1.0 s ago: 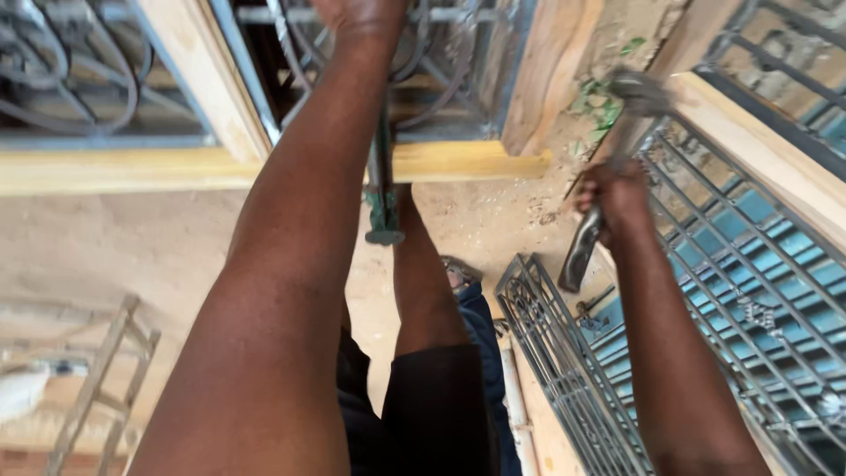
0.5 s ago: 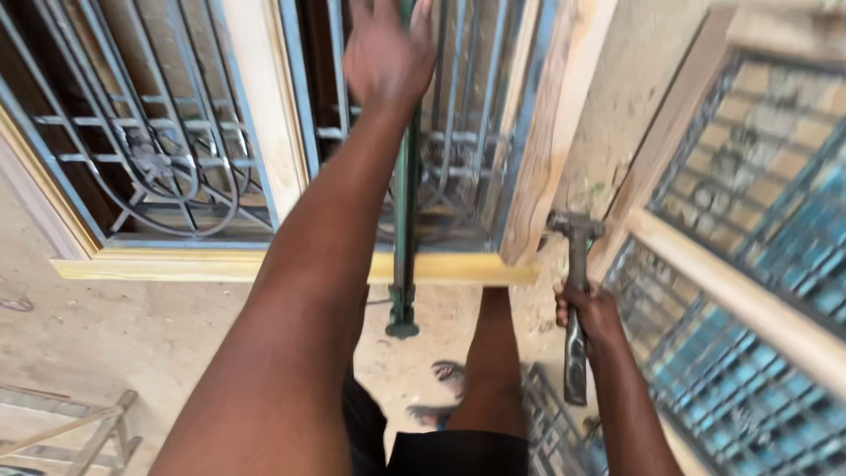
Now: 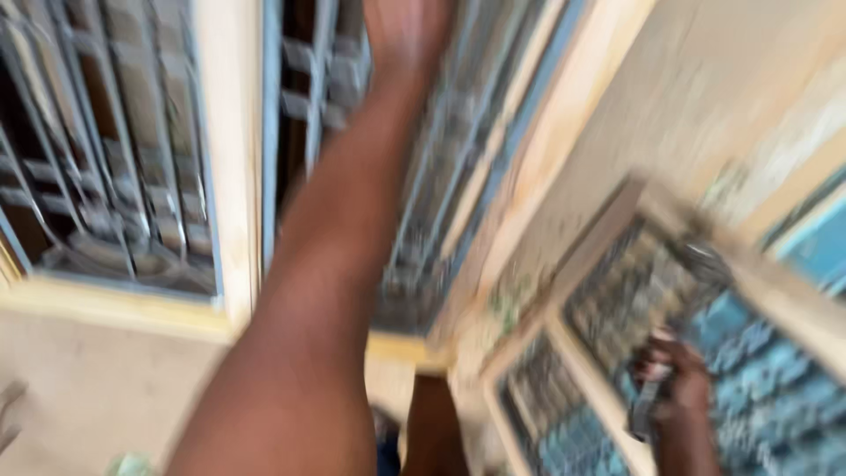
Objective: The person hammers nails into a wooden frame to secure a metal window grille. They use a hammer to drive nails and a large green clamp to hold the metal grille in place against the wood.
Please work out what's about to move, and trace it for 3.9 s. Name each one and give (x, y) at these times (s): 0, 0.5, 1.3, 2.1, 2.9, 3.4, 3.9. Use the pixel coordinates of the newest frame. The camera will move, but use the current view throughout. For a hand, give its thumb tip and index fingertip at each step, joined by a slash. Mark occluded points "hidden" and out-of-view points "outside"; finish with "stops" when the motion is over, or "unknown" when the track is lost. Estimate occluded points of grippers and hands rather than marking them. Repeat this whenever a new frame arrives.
metal hammer: (671, 337) outside (763, 156) (688, 62) (522, 390) (442, 428) (285, 204)
left hand: outside outside/(403, 3) outside/(400, 2) (409, 9)/(390, 13) unknown
right hand: (673, 326)/(663, 324) (704, 24)/(715, 21) (730, 154)/(736, 149) (657, 96)/(667, 79) (494, 416)/(507, 404) (415, 447)/(428, 431) (280, 231)/(289, 229)

